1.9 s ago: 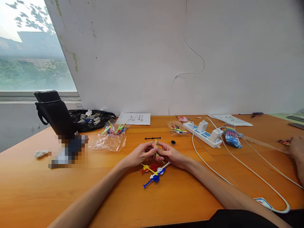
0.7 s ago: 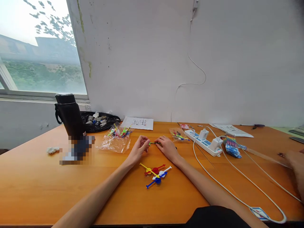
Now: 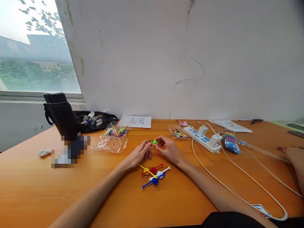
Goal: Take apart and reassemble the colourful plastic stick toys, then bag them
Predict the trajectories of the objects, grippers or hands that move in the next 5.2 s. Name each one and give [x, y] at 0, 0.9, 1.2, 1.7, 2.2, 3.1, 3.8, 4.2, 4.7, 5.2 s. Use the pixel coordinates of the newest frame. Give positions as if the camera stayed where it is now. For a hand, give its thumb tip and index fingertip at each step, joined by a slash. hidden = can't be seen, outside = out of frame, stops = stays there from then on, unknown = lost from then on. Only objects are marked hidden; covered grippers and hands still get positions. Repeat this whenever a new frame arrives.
green plastic disc: [154, 142] hidden hidden hidden [170, 141] stops
red plastic arrow stick: [153, 170] [153, 170] [156, 166] [152, 148] [152, 148] [154, 143] [156, 143] [161, 137] [157, 141] [153, 144]
red plastic disc: [153, 171] [153, 171] [152, 162] [152, 148] [151, 148] [152, 147] hidden hidden [148, 152] [151, 152]
left hand: [151, 144]/[152, 149] [157, 163]/[156, 166] [160, 168]/[158, 168] [153, 145]/[150, 147] [154, 147]/[150, 149] [154, 146]/[155, 147] [151, 150]/[151, 153] [151, 151]/[152, 153] [153, 152]/[153, 152] [155, 147]/[152, 148]
right hand: [156, 144]/[156, 141] [169, 137]/[170, 138] [166, 137]/[166, 141] [157, 145]/[153, 142] [154, 152]/[150, 147] [155, 150]/[153, 145] [156, 144]/[154, 146] [161, 138]/[157, 134] [155, 146]/[152, 145] [155, 144]/[152, 143]

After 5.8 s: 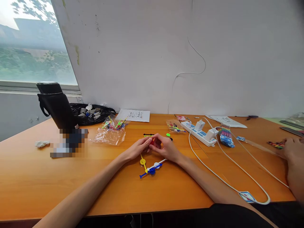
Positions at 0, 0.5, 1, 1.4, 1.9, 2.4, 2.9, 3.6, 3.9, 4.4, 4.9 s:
red plastic disc: [152, 143] [180, 134] [179, 135] [179, 137] stops
yellow plastic arrow stick: [143, 163] [143, 163] [141, 161] [141, 155] [142, 146] [147, 139] [150, 137] [155, 137] [156, 139] [161, 132] [148, 135]
yellow plastic disc: [143, 161] [142, 159] [142, 156] [142, 154] [142, 144] [147, 141] [150, 139] [150, 144] [151, 146] [151, 149] [151, 152]
left hand: [152, 139]/[155, 146] [154, 162]/[157, 157] [149, 166]/[152, 159] [151, 146]/[151, 149] [147, 136]/[147, 139] [148, 135]/[147, 136] [152, 138]/[153, 137] [156, 142]/[154, 144] [157, 143]/[155, 146] [155, 151]/[153, 151] [154, 156]/[153, 156]
right hand: [150, 145]/[150, 141] [178, 134]/[181, 134] [177, 130]/[180, 132] [174, 127]/[174, 129] [149, 152]/[142, 147] [151, 147]/[148, 145] [156, 143]/[153, 139] [157, 137]/[155, 141] [156, 140]/[155, 144] [162, 132]/[159, 133] [151, 136]/[149, 136]

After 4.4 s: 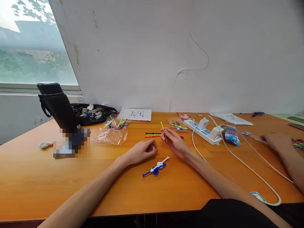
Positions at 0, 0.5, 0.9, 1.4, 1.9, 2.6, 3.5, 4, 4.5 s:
yellow plastic arrow stick: [164, 131] [151, 134] [149, 136] [152, 137] [152, 137] [151, 138] [151, 138] [151, 138] hidden
yellow plastic disc: [154, 148] [153, 151] [152, 151] [151, 147] [150, 143] hidden hidden hidden hidden
white plastic arrow stick: [160, 164] [160, 164] [160, 164] [160, 164] [160, 164] [160, 164] [160, 165] [160, 162] [155, 139]
white plastic disc: [160, 165] [160, 165] [160, 165] [160, 165] [160, 165] [160, 165] [159, 167] [159, 163] [155, 142]
left hand: [158, 150]/[156, 150] [157, 155]/[155, 155] [157, 154]/[155, 155] [151, 134]/[151, 138] [151, 134]/[153, 141] [160, 154]/[160, 153] [159, 168]/[161, 164] [160, 164]/[160, 162] [155, 141]/[155, 142]
right hand: [165, 131]/[162, 132] [154, 135]/[152, 135] [152, 136]/[150, 136] [155, 133]/[149, 132] [149, 145]/[149, 141] [182, 129]/[182, 137] [184, 135]/[188, 136] [186, 133]/[188, 135] [186, 130]/[189, 134]

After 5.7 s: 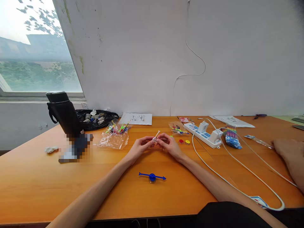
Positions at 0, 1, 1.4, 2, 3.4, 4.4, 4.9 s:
white plastic arrow stick: [154, 139] [157, 143] [159, 144] [158, 147] [158, 154] stops
white plastic disc: [154, 141] [156, 144] [157, 144] [156, 148] hidden hidden hidden
left hand: [154, 142]/[156, 139] [154, 142]/[153, 143] [155, 143]/[153, 145] [157, 147]/[158, 147] [159, 155]/[163, 153] [160, 153]/[164, 153] [157, 153]/[161, 153]
right hand: [157, 141]/[158, 141] [157, 145]/[154, 141] [159, 144]/[156, 141] [157, 148]/[155, 144] [157, 150]/[157, 153] stops

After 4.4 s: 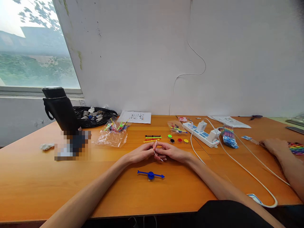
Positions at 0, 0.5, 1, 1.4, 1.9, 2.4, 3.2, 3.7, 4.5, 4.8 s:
white plastic arrow stick: [157, 153] [157, 153] [159, 149] [161, 144] [157, 139] [151, 138] hidden hidden [151, 142] [151, 142]
white plastic disc: hidden hidden hidden hidden [150, 151] [149, 151] [145, 144] [156, 144] [171, 144] [183, 146]
left hand: [159, 151]/[163, 151] [156, 151]/[160, 151] [155, 146]/[153, 149] [155, 146]/[154, 148] [155, 153]/[157, 155] [154, 154]/[157, 155] [147, 135]/[147, 139] [149, 136]/[149, 141] [158, 154]/[158, 155] [153, 184]/[159, 172]
right hand: [157, 149]/[156, 152] [156, 149]/[156, 151] [158, 144]/[156, 147] [161, 138]/[160, 140] [156, 139]/[157, 139] [156, 137]/[153, 136] [145, 149]/[145, 142] [146, 147]/[146, 144] [171, 145]/[172, 141] [181, 145]/[183, 144]

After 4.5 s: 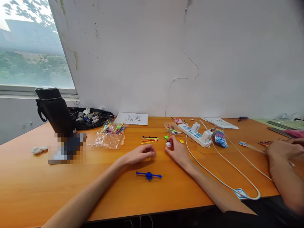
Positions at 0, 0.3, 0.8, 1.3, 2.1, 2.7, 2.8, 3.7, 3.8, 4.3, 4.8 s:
white plastic disc: [168, 144] [179, 146] stops
blue plastic arrow stick: [149, 175] [152, 174] [153, 149] [147, 140] [151, 143] [149, 137] [148, 138] [149, 143] [150, 142] [151, 143] [155, 132]
blue plastic disc: [149, 176] [150, 175] [147, 156] [146, 142] [150, 141] [147, 139] [147, 139] hidden hidden hidden hidden
left hand: [155, 154]/[156, 156] [152, 183]/[157, 172] [155, 150]/[154, 153] [150, 143]/[146, 141] [150, 143]/[153, 141] [147, 139]/[147, 139] [147, 139]/[147, 139] [150, 142]/[149, 145] [150, 143]/[149, 146] [150, 143]/[152, 147] [150, 147]/[151, 151]
right hand: [167, 145]/[168, 142] [177, 145]/[179, 145] [173, 142]/[176, 142] [147, 137]/[149, 138] [154, 134]/[152, 137] [149, 140]/[145, 137] [149, 141]/[145, 137] [150, 142]/[150, 144] [150, 143]/[150, 145] [151, 141]/[150, 142] [155, 133]/[155, 131]

